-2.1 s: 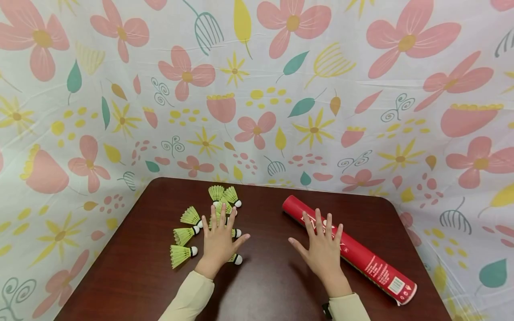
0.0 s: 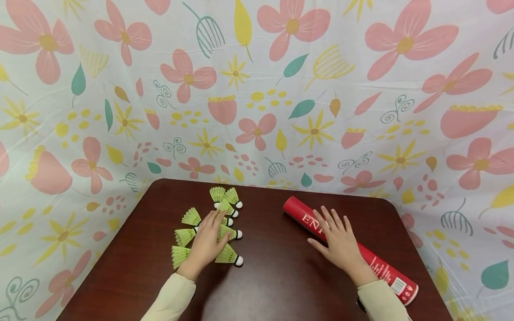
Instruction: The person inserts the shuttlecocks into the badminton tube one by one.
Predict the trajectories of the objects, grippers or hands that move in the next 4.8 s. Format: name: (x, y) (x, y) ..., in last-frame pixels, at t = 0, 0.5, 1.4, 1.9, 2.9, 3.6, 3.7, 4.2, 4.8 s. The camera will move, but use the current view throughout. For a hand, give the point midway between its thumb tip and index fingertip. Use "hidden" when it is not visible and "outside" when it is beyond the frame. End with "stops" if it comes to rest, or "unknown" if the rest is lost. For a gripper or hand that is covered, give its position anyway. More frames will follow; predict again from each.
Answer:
red badminton tube: (353, 250) (353, 250) (353, 250) (350, 249) (349, 247) (344, 243) (342, 243) (334, 243) (325, 244)
yellow shuttlecock: (229, 257) (229, 257) (229, 257) (230, 256) (233, 253) (230, 240) (229, 237) (226, 221) (228, 210)
left hand: (236, 222) (230, 230) (232, 251) (233, 256) (235, 256) (231, 242) (230, 240) (229, 225) (229, 213)
right hand: (320, 226) (326, 227) (323, 228) (324, 228) (322, 230) (317, 229) (315, 229) (308, 231) (301, 236)

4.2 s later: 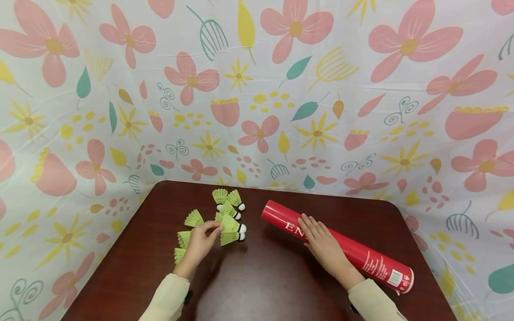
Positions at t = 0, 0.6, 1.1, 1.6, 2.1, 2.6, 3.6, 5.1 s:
red badminton tube: (338, 245) (330, 247) (323, 248) (322, 248) (318, 248) (317, 248) (318, 248) (322, 250)
yellow shuttlecock: (230, 224) (232, 212) (240, 215) (245, 219) (245, 220) (246, 221) stops
left hand: (232, 227) (232, 215) (241, 218) (249, 223) (253, 225) (254, 226) (240, 223) (234, 236)
right hand: (311, 234) (304, 238) (300, 241) (298, 243) stops

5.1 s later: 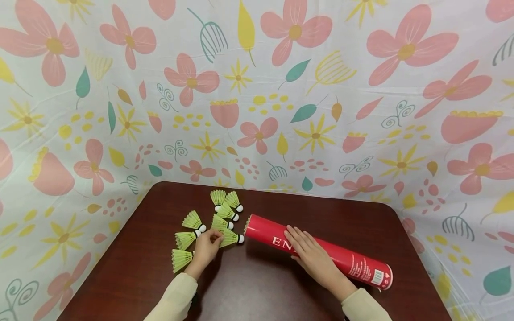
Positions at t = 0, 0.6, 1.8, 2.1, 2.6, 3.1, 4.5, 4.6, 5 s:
yellow shuttlecock: (230, 238) (230, 227) (240, 223) (242, 223) (244, 225) (244, 226) (246, 226) (247, 226) hidden
left hand: (231, 237) (230, 229) (241, 227) (244, 228) (247, 230) (249, 231) (235, 225) (230, 224) (208, 226)

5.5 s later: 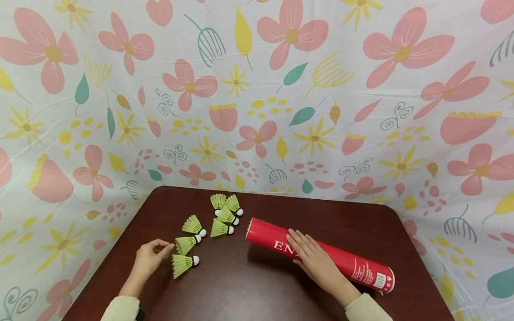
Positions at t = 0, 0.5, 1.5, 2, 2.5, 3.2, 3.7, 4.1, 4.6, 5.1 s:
yellow shuttlecock: (184, 265) (186, 265) (188, 260) (191, 252) (199, 244) (214, 230) (231, 231) (235, 232) (239, 233) (241, 234)
left hand: (181, 246) (185, 258) (190, 251) (193, 244) (201, 236) (215, 226) (232, 228) (239, 230) (244, 232) (248, 235)

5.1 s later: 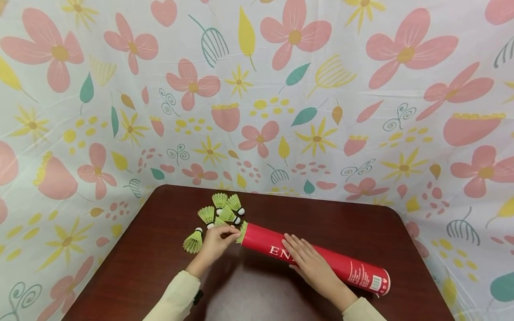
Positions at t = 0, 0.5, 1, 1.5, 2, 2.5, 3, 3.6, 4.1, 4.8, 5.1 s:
yellow shuttlecock: (194, 241) (194, 241) (194, 241) (194, 241) (194, 241) (194, 241) (194, 241) (195, 239) (196, 238) (198, 232) (204, 230)
left hand: (249, 235) (253, 239) (252, 240) (248, 238) (230, 237) (215, 238) (206, 243) (210, 243) (209, 242) (203, 237) (207, 236)

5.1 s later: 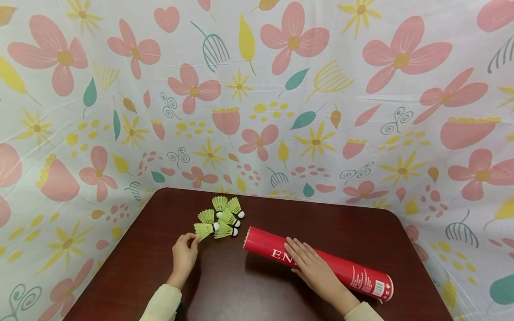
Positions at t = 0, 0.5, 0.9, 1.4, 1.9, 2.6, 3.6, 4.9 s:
yellow shuttlecock: (205, 230) (211, 227) (222, 229) (234, 237) (239, 238) (240, 240) (241, 242) hidden
left hand: (206, 238) (210, 234) (220, 235) (235, 243) (242, 245) (245, 246) (250, 249) (229, 237)

